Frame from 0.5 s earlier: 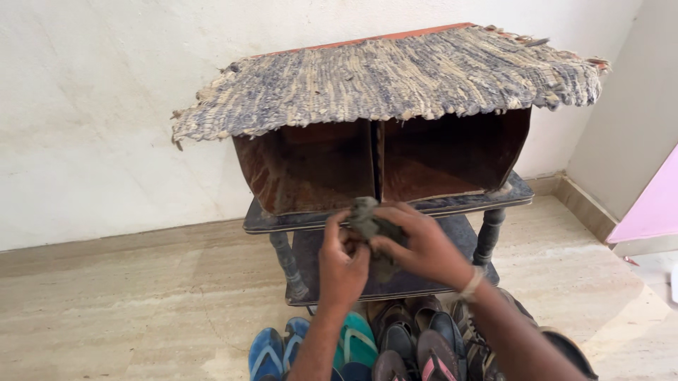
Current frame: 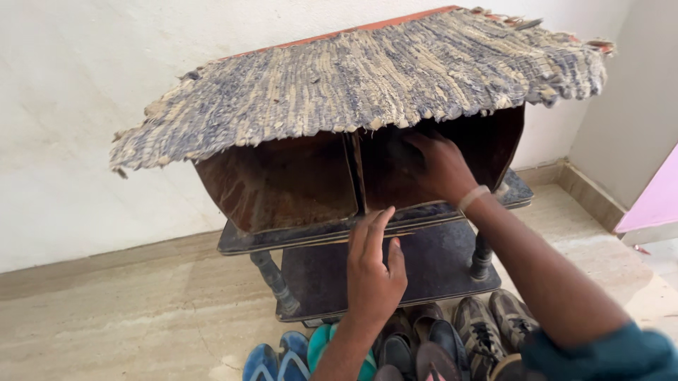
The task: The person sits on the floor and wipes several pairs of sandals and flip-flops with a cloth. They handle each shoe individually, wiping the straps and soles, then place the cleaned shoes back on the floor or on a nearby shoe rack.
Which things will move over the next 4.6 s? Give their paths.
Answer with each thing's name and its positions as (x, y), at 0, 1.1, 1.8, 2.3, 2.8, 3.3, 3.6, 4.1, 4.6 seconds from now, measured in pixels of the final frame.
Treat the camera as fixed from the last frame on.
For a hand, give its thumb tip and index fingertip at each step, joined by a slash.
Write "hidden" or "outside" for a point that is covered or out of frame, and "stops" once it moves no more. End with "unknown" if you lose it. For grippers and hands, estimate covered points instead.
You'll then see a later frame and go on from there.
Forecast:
dark olive cleaning cloth: (405, 151) hidden (421, 163) (424, 170) (415, 179) (404, 189) (397, 196) (430, 177) (407, 169)
left hand: (396, 242)/(390, 208) (402, 227)/(382, 215) (405, 233)/(382, 211) (404, 237)/(378, 208) (402, 238)/(378, 209) (402, 237)/(375, 206) (405, 241)/(381, 208) (397, 244)/(375, 209) (400, 248)/(374, 207)
right hand: (407, 174)/(409, 139) (441, 153)/(446, 141) (426, 164)/(427, 154) (432, 176)/(424, 164) (384, 148)/(381, 139) (388, 179)/(382, 165) (407, 205)/(391, 194) (437, 182)/(436, 172) (429, 183)/(411, 159)

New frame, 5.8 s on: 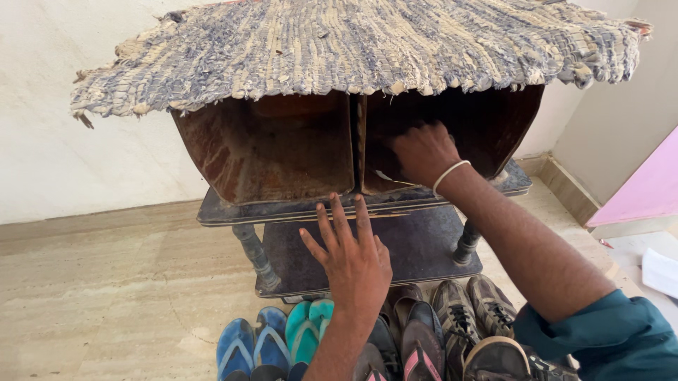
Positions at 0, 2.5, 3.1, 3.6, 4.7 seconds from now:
dark olive cleaning cloth: (388, 148) outside outside outside outside
left hand: (376, 240)/(355, 196) outside outside outside outside

